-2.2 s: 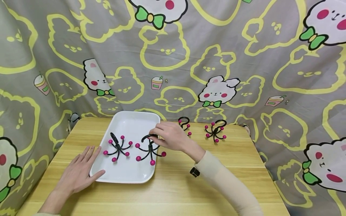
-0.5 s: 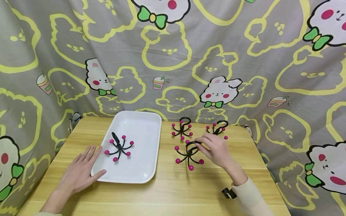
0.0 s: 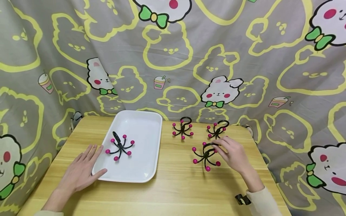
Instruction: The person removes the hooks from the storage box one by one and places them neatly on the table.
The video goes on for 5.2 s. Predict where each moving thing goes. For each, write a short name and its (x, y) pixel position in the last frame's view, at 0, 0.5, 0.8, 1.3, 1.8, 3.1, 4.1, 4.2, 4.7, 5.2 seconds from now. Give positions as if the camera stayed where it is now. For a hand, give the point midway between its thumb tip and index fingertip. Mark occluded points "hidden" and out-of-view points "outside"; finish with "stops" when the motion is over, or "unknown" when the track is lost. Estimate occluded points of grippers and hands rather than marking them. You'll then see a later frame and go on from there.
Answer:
black hook with pink ball tips: (207, 155) (215, 158) (219, 157) (224, 158) stops
right hand: (213, 146) (223, 148) (228, 150) (234, 151) (237, 152) (218, 149) (175, 155) (170, 155) (153, 152) (139, 146)

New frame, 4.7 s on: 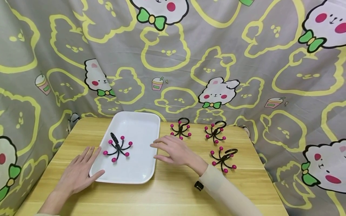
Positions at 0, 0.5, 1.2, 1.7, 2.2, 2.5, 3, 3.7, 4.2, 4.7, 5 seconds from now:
right hand: (152, 153) (137, 147) (123, 141) (117, 136) (115, 136) (112, 137) (110, 139) (113, 139) (115, 140) stops

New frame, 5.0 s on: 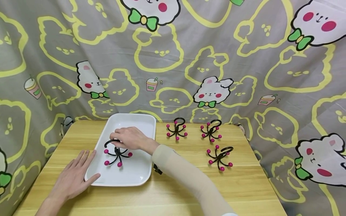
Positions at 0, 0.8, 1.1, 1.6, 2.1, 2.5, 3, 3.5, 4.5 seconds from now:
black hook with pink ball tips: (117, 152) (121, 150) (124, 152) (129, 154) (140, 156) (151, 157) (162, 159) (171, 159) (178, 158)
right hand: (112, 143) (117, 140) (120, 142) (126, 144) (140, 145) (152, 147) (166, 149) (175, 149) (182, 151)

